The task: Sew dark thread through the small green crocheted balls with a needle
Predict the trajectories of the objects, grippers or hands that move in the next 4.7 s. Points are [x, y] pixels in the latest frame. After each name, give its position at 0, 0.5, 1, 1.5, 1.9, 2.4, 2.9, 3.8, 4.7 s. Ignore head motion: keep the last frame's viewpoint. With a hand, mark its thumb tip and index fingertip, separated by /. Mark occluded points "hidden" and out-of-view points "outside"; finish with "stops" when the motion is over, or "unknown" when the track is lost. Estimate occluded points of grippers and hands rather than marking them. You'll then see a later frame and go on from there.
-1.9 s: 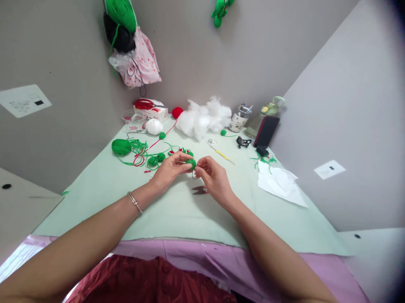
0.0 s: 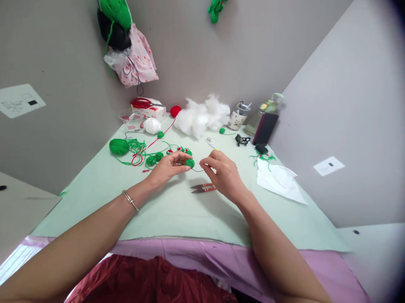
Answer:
sewing needle: [197, 163] [196, 165] [196, 164] [196, 165] [201, 160] [207, 154] [214, 147] [183, 183] [190, 164]
dark thread: [198, 171] [199, 175] [199, 174] [199, 175] [202, 173] [206, 170] [205, 157] [185, 173] hidden
left hand: [192, 168]/[192, 160] [193, 171]/[192, 162] [193, 170]/[191, 161] [194, 171]/[191, 162] [196, 173]/[192, 167] [192, 171]/[190, 165] [192, 164]/[195, 154] [191, 166]/[190, 154] [189, 159]/[186, 153]
right hand: [204, 164]/[200, 168] [199, 166]/[198, 168] [200, 165]/[196, 166] [198, 165]/[197, 167] [196, 169]/[190, 167] [222, 157]/[221, 162] [225, 145]/[221, 141] [185, 188]/[183, 192] [192, 168]/[192, 171]

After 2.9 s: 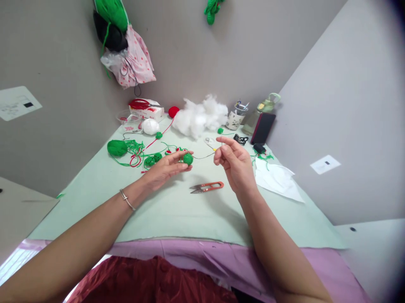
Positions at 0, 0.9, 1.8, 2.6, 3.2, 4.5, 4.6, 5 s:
small green crocheted ball: [188, 159] [186, 158] [185, 156] [188, 162] [190, 174] [187, 163] stops
sewing needle: [211, 147] [181, 184] [188, 164] hidden hidden [193, 165] stops
dark thread: [202, 157] [182, 174] hidden hidden hidden [193, 172] [194, 172] [190, 175]
left hand: [190, 165]/[193, 154] [189, 166]/[188, 155] [187, 159]/[184, 153] [191, 169]/[187, 161] [194, 179]/[194, 174] [190, 168]/[188, 159] [190, 168]/[188, 159] [190, 167]/[185, 159]
right hand: [222, 144]/[218, 141] [183, 188]/[181, 193] [190, 169]/[189, 171] [193, 165]/[195, 166] [207, 154]/[208, 159] [199, 168]/[195, 171] [197, 168]/[195, 171] [190, 167]/[194, 170]

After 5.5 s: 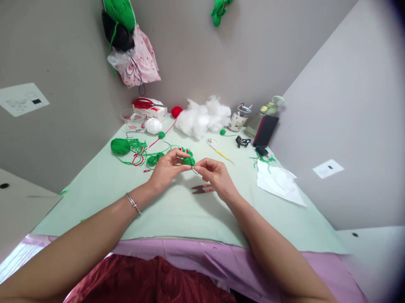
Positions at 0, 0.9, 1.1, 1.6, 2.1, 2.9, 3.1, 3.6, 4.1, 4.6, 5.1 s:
small green crocheted ball: [190, 162] [191, 162] [191, 162] [190, 162] [187, 158] [187, 159] [187, 159] [189, 160] [189, 162] [192, 169] [200, 177]
dark thread: [195, 173] [194, 172] [194, 172] [193, 172] [193, 168] [192, 168] [192, 169] [192, 171] [195, 176] [197, 180] [212, 168]
left hand: [194, 168]/[188, 159] [194, 168]/[187, 160] [194, 168]/[188, 161] [192, 168]/[190, 159] [191, 164]/[187, 155] [191, 165]/[188, 156] [191, 165]/[188, 156] [192, 166]/[187, 159] [192, 167]/[189, 159] [195, 175]/[194, 166] [200, 184]/[202, 176]
right hand: [194, 167]/[197, 171] [194, 166]/[198, 171] [193, 166]/[197, 172] [194, 167]/[196, 170] [197, 168]/[192, 167] [197, 168]/[192, 169] [197, 168]/[192, 169] [195, 169]/[194, 171] [193, 167]/[198, 172] [196, 168]/[194, 170] [228, 145]/[228, 152]

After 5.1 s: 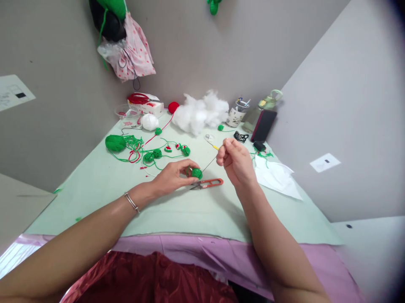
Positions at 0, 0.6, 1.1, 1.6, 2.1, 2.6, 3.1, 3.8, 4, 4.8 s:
small green crocheted ball: [197, 173] [189, 159] [188, 161] [191, 168] [194, 169] [193, 167] [194, 170] [190, 167] [190, 167] [186, 159]
sewing needle: hidden [197, 156] [195, 160] [196, 163] [199, 167] [199, 165] [199, 166] hidden hidden [195, 157]
dark thread: [209, 164] [198, 166] [197, 170] [198, 174] [203, 173] [201, 172] [199, 176] hidden hidden [196, 162]
left hand: [197, 180]/[199, 172] [190, 167]/[189, 155] [189, 167]/[191, 157] [191, 172]/[195, 163] [191, 176]/[198, 166] [191, 173]/[197, 163] [192, 175]/[196, 166] [194, 172]/[192, 164] [193, 173]/[189, 164] [188, 166]/[187, 157]
right hand: [225, 140]/[225, 147] [203, 158]/[198, 159] [201, 161]/[197, 164] [201, 165]/[196, 167] [202, 167]/[200, 169] [201, 164]/[199, 166] [200, 167]/[200, 170] [199, 169]/[192, 167] [199, 166]/[192, 168] [203, 157]/[200, 162]

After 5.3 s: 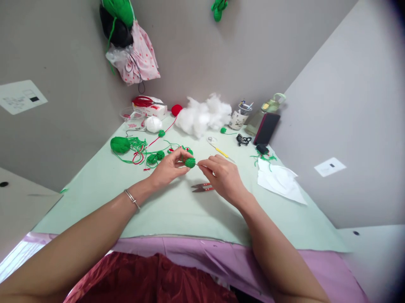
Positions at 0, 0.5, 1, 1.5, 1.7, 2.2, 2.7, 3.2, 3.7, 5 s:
small green crocheted ball: [190, 162] [192, 168] [195, 168] [193, 165] [194, 165] [193, 166] [190, 170] [193, 174] [196, 177] [188, 162]
orange thread snips: [205, 187] [205, 187] [205, 187] [205, 187] [205, 187] [205, 187] [205, 187] [205, 187] [205, 187] [200, 162]
sewing needle: [197, 164] [198, 167] [201, 167] [200, 166] [200, 166] [199, 164] [202, 163] [204, 163] [206, 162] hidden
dark thread: hidden hidden hidden hidden hidden hidden hidden hidden [203, 166] [192, 156]
left hand: [191, 169]/[191, 160] [192, 173]/[194, 165] [195, 176]/[198, 166] [195, 172]/[195, 162] [195, 172]/[195, 162] [197, 173]/[194, 163] [196, 175]/[193, 170] [198, 180]/[195, 173] [202, 186]/[202, 175] [193, 168]/[195, 149]
right hand: [201, 166]/[199, 171] [201, 168]/[200, 172] [200, 168]/[204, 171] [203, 166]/[202, 168] [204, 166]/[202, 169] [201, 166]/[200, 165] [200, 166]/[196, 171] [204, 156]/[206, 163] [207, 154]/[208, 158] [201, 165]/[194, 163]

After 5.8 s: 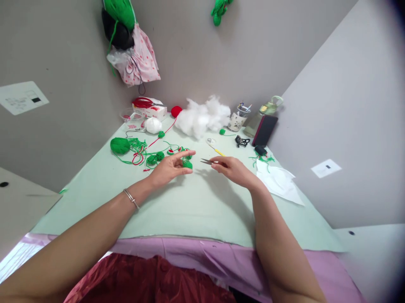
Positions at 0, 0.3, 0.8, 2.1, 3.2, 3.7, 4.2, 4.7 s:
small green crocheted ball: [187, 165] [193, 179] [190, 176] [190, 172] [190, 173] [190, 167] [191, 173] [191, 173]
orange thread snips: [210, 162] hidden hidden [232, 171] [232, 171] [232, 171] [232, 171] hidden
sewing needle: hidden hidden [203, 168] [194, 169] [200, 168] [199, 169] [199, 168] hidden
left hand: [193, 171]/[195, 153] [196, 187]/[205, 173] [194, 183]/[202, 170] [192, 168]/[190, 172] [189, 176]/[198, 173] [190, 166]/[189, 166] [142, 128]/[139, 128] [136, 132]/[132, 132]
right hand: [212, 166]/[208, 165] [202, 173]/[192, 166] [206, 165]/[204, 170] [196, 169]/[196, 176] [203, 161]/[203, 167] [200, 163]/[201, 169] [204, 159]/[200, 163] [206, 156]/[206, 159]

